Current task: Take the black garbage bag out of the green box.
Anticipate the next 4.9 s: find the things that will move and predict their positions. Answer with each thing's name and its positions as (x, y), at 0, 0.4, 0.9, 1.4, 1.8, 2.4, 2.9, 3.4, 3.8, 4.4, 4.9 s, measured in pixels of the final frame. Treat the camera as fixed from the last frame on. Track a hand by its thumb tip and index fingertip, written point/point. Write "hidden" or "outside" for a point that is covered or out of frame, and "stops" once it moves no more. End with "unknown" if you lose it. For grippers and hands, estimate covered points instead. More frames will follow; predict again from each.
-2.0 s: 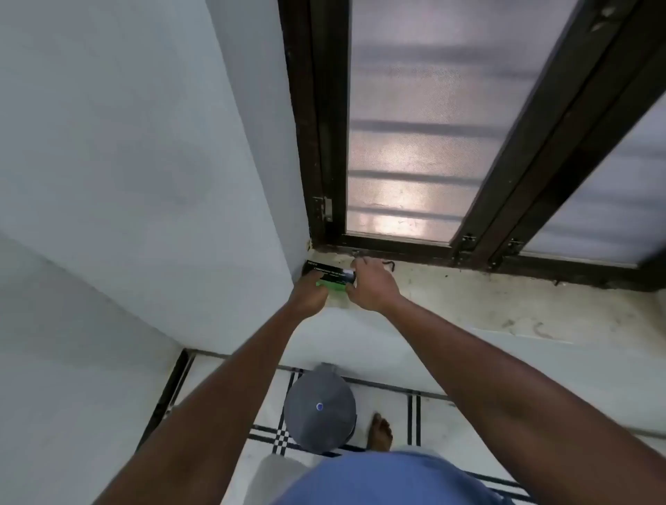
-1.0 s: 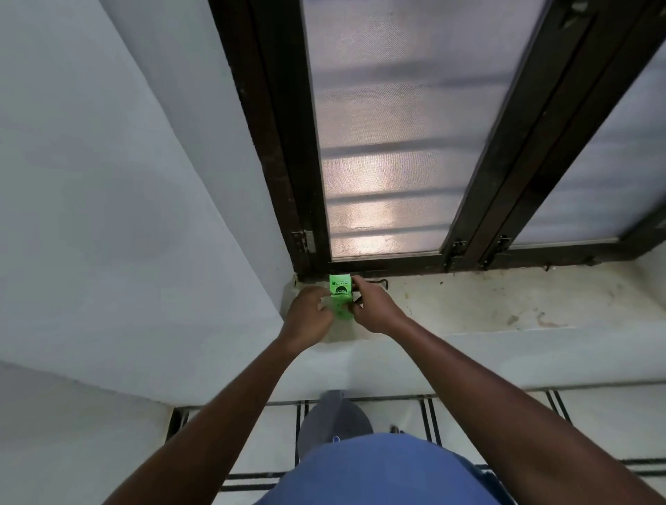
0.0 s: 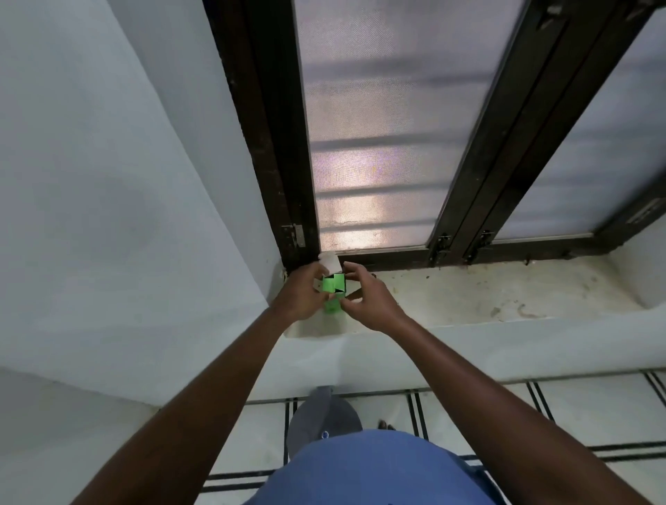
green and black cardboard box: (333, 291) (336, 292) (332, 297) (331, 298) (333, 303) (343, 301) (343, 296) (348, 293) (341, 300) stops
roll of black garbage bags: hidden hidden (333, 286) (334, 289) (334, 290) (336, 290) (333, 285) (337, 250) (334, 268) (342, 269) (323, 262)
left hand: (332, 296)/(328, 276) (320, 290)/(325, 269) (319, 295)/(320, 282) (318, 297)/(319, 284) (335, 291)/(327, 279) (338, 307)/(328, 294) (341, 305)/(335, 276) (339, 244)/(333, 240) (340, 247)/(317, 258) (345, 245)/(328, 256) (330, 248)/(320, 249)
right hand: (338, 298)/(346, 261) (333, 286)/(346, 260) (347, 281)/(344, 276) (329, 305)/(336, 276) (328, 305)/(334, 276) (328, 309)/(334, 276) (324, 310)/(332, 280) (346, 310)/(350, 279) (322, 305)/(358, 246) (362, 255)/(340, 269) (347, 255)/(343, 261)

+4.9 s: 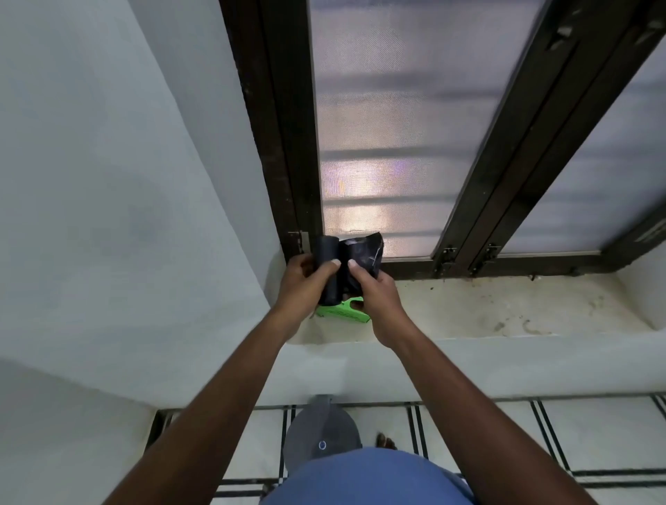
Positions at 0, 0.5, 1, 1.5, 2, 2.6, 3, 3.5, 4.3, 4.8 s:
roll of black garbage bags: (328, 270) (312, 262) (329, 266) (311, 266) (323, 275) (307, 272) stops
black garbage bag: hidden hidden hidden (373, 285) (380, 284) (370, 283) (356, 275) (375, 292) (376, 295) (377, 285)
left hand: (335, 256)/(325, 256) (329, 252)/(328, 256) (330, 255)/(338, 260) (330, 257)/(325, 255) (337, 266)/(339, 258) (328, 254)/(322, 256) (317, 247)/(325, 251) (312, 238)/(324, 248) (321, 246)/(326, 248) (317, 243)/(327, 250)
right hand: (352, 264)/(347, 269) (365, 275)/(361, 286) (338, 238)/(345, 238) (343, 263)/(351, 256) (341, 229)/(337, 237) (331, 259)/(362, 263) (354, 249)/(368, 228) (324, 261)/(355, 263) (323, 257)/(339, 261) (337, 263)/(354, 263)

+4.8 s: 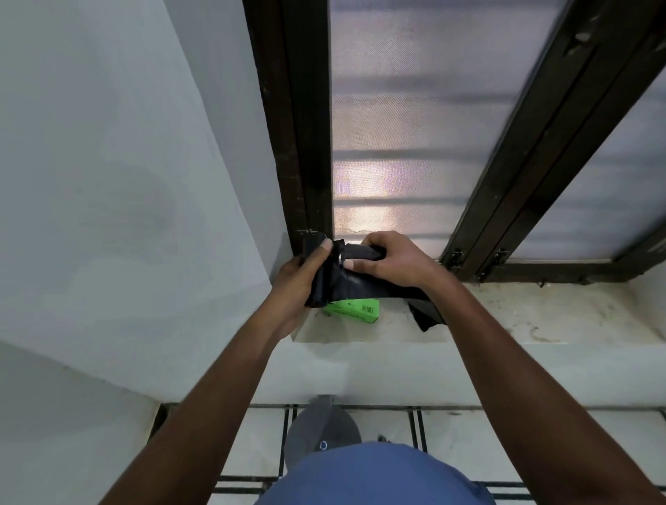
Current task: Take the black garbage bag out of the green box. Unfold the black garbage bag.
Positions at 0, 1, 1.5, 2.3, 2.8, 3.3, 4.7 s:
roll of black garbage bags: (316, 270) (315, 272) (315, 276) (311, 268) (318, 268) (313, 268) (372, 282)
black garbage bag: (385, 285) (394, 294) (389, 304) (407, 321) (385, 328) (396, 326) (382, 273)
left hand: (328, 242)/(336, 249) (328, 251)/(336, 261) (335, 259)/(335, 259) (324, 243)/(329, 249) (325, 241)/(333, 252) (323, 246)/(331, 257) (373, 272)/(357, 264)
right hand: (346, 263)/(363, 263) (348, 264)/(356, 273) (344, 262)/(350, 273) (341, 272)/(343, 290) (342, 258)/(347, 288) (377, 246)/(372, 270) (380, 304)/(386, 275)

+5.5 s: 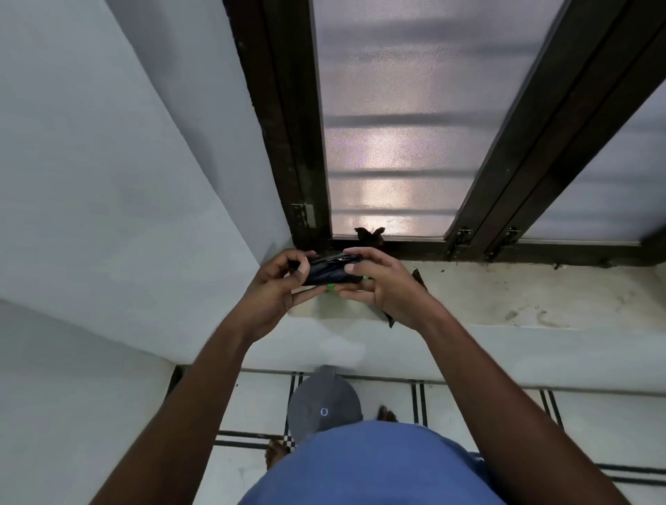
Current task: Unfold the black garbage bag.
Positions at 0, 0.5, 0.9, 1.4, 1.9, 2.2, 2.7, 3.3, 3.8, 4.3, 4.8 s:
green and black cardboard box: (331, 287) (331, 287) (331, 287) (333, 273) (325, 267) (331, 276) (326, 291) (329, 287) (331, 289) (335, 274) (337, 274)
roll of black garbage bags: (327, 270) (320, 290) (332, 309) (300, 311) (292, 303) (296, 301) (303, 260) (319, 267) (328, 277) (336, 263) (340, 266)
left hand: (312, 265)/(311, 269) (300, 264)/(289, 286) (335, 277)/(352, 295) (307, 292)/(315, 312) (298, 285)/(310, 303) (303, 283)/(315, 303) (308, 241)/(322, 264) (316, 282)/(305, 270) (322, 266)/(330, 255) (311, 267)/(311, 252) (319, 280)/(328, 272)
right hand: (346, 267)/(342, 256) (345, 281)/(339, 273) (355, 293)/(347, 281) (328, 291)/(332, 245) (327, 272)/(335, 241) (329, 283)/(331, 252) (310, 275)/(331, 263) (316, 287)/(332, 260) (317, 290)/(333, 261) (324, 274)/(348, 248) (356, 258)/(347, 264)

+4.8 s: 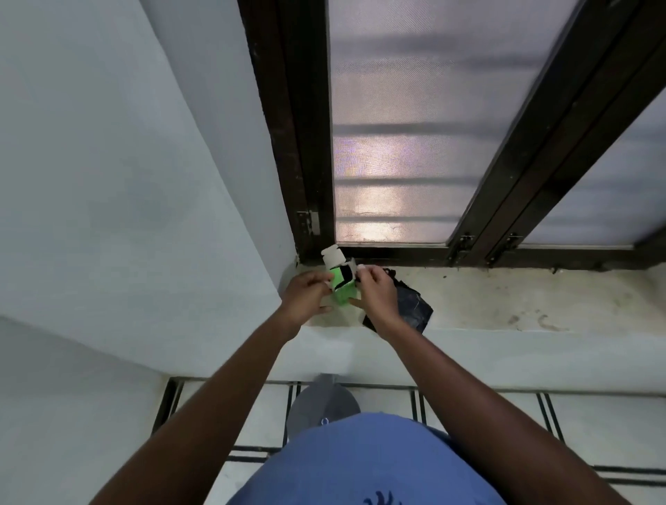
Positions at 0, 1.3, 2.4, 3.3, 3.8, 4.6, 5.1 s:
green and black cardboard box: (342, 281) (347, 286) (346, 285) (325, 294) stops
black garbage bag: (407, 306) (407, 306) (407, 306) (382, 300) (385, 324) (327, 446) outside
left hand: (325, 288)/(333, 279) (364, 299)/(347, 285) (361, 288)/(335, 271) (339, 309)/(336, 313) (374, 318)/(373, 327) (308, 332)/(303, 354) (235, 372)/(228, 388)
right hand: (362, 266)/(352, 271) (347, 283)/(348, 262) (349, 287)/(351, 262) (371, 327)/(393, 282) (380, 324)/(382, 329) (352, 383)/(337, 374) (278, 447)/(284, 451)

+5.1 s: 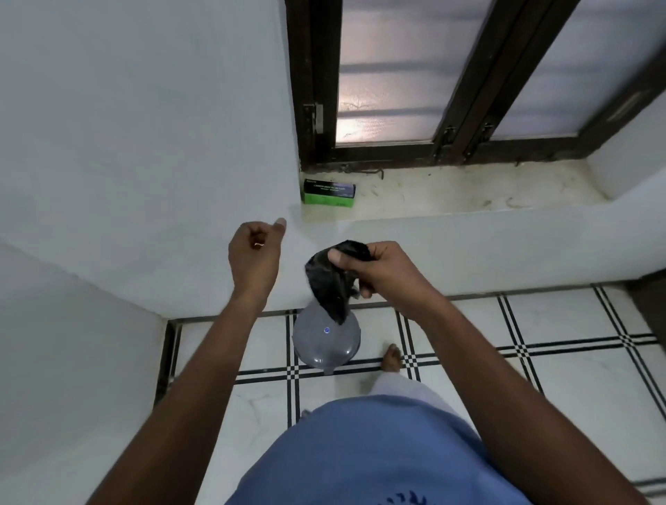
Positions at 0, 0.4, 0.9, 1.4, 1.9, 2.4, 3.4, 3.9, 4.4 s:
black garbage bag: (333, 278) (348, 266) (371, 252) (394, 284) (381, 264) (360, 251) (359, 270) (385, 311) (373, 287)
left hand: (282, 219)/(276, 236) (319, 246)/(322, 248) (308, 236)/(299, 235) (383, 267)/(361, 269) (326, 245)/(336, 245) (292, 237)/(302, 235) (284, 250)/(293, 259) (339, 239)/(341, 251) (297, 265)/(307, 259)
right hand: (333, 255)/(333, 268) (351, 221)/(350, 253) (381, 236)/(384, 244) (382, 246)/(381, 254) (394, 242)/(395, 257) (404, 247)/(418, 232) (404, 255)/(400, 261) (376, 249)/(380, 267) (414, 240)/(405, 244)

